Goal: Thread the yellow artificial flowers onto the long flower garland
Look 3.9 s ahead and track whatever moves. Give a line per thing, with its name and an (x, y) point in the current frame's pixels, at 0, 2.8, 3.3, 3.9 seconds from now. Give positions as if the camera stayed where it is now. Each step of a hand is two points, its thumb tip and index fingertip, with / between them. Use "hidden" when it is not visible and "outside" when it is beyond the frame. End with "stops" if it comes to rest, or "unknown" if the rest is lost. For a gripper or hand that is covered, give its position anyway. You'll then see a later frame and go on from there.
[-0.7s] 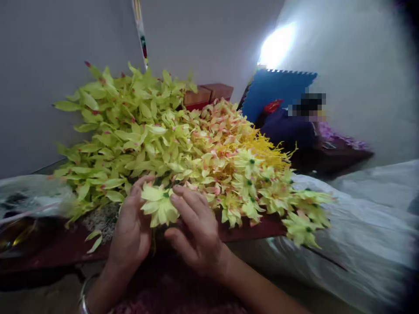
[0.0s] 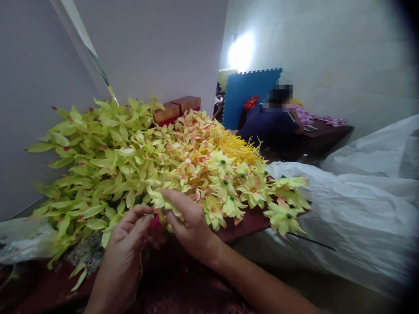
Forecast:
layered yellow artificial flower: (164, 201) (230, 189) (214, 195) (196, 197)
pink-handled needle tool: (155, 222) (201, 184) (191, 197) (174, 204)
left hand: (159, 216)/(156, 212) (217, 189)/(209, 185) (214, 202)/(207, 204) (195, 206)/(190, 204)
right hand: (168, 209)/(158, 195) (249, 185)/(228, 184) (217, 204)/(209, 197) (195, 206)/(190, 199)

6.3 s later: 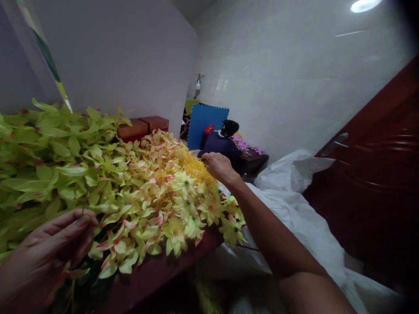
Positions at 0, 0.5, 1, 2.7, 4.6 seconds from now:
right hand: (206, 161)/(201, 161) (201, 160)/(202, 158) (188, 152)/(187, 152) (190, 140)/(189, 140) (186, 169)/(186, 165)

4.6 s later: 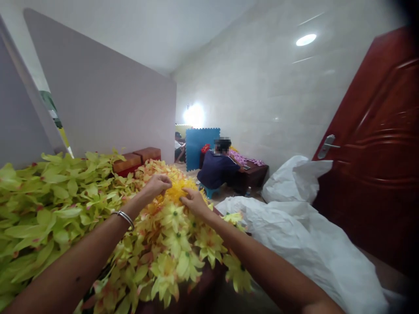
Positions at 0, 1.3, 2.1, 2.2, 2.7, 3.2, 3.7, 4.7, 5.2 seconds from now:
left hand: (174, 184)/(174, 183) (174, 188)/(173, 187) (183, 187)/(185, 187) (182, 186)/(184, 186) (182, 188)/(183, 186) (180, 189)/(182, 188) (161, 175)/(163, 173) (160, 186)/(156, 187) (143, 256)/(142, 253)

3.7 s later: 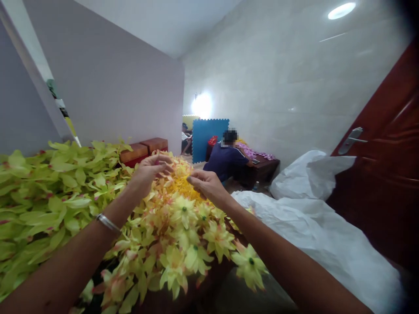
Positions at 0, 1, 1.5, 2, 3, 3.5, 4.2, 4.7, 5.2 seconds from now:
pink-handled needle tool: hidden hidden (131, 260) (107, 297) (102, 275) hidden hidden hidden (80, 260)
thin yellow flower stamen: hidden hidden hidden hidden (135, 249) (131, 257) (111, 283) hidden hidden
left hand: (169, 165)/(170, 163) (167, 176)/(163, 178) (150, 249)/(149, 246) (122, 280)/(124, 293) (119, 268)/(117, 275) (118, 283)/(118, 296) (113, 288)/(111, 295) (94, 287)/(92, 278) (87, 264)/(81, 258)
right hand: (188, 178)/(191, 184) (187, 195)/(189, 208) (169, 245)/(158, 249) (131, 266)/(117, 254) (135, 250)/(134, 247) (138, 254)/(134, 252) (115, 278)/(107, 280) (85, 304)/outside (163, 240)/(159, 240)

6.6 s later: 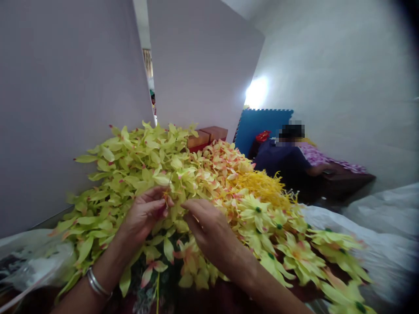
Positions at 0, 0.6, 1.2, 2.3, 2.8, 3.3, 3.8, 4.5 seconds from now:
pink-handled needle tool: (165, 208) (162, 202) (169, 207) (186, 222) (183, 219) hidden hidden hidden
thin yellow flower stamen: (166, 199) (163, 195) (170, 202) (188, 217) (185, 215) hidden hidden hidden
small pink-and-yellow petal layer: hidden hidden hidden (204, 195) (205, 202) (197, 207) (194, 205) (181, 213)
left hand: (168, 202)/(169, 189) (168, 198)/(167, 195) (174, 204)/(177, 200) (192, 227)/(192, 220) (189, 225)/(190, 217) (191, 226)/(195, 218) (190, 223)/(192, 217) (192, 219)/(185, 197)
right hand: (187, 215)/(177, 214) (232, 208)/(223, 204) (220, 181)/(221, 184) (203, 192)/(205, 193) (205, 193)/(207, 193) (198, 198)/(199, 199) (196, 198)/(197, 197) (188, 209)/(186, 214)

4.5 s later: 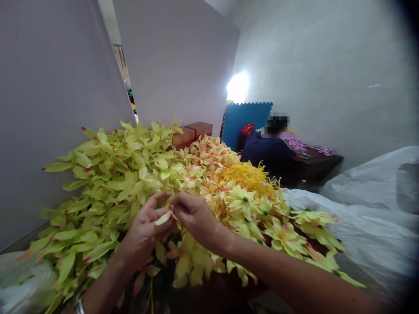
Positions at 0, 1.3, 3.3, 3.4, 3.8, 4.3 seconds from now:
small pink-and-yellow petal layer: (168, 213) (169, 201) hidden (194, 232) (182, 222) (177, 218)
pale yellow petal layer with pink center: hidden hidden (229, 213) (229, 208) (225, 205) (200, 209)
left hand: (179, 217)/(172, 196) (165, 204)/(169, 196) unknown
right hand: (176, 208)/(174, 213) (223, 200)/(211, 192) (227, 211)/(227, 216) (228, 206)/(228, 213) (226, 196)/(225, 199) (206, 200)/(205, 202)

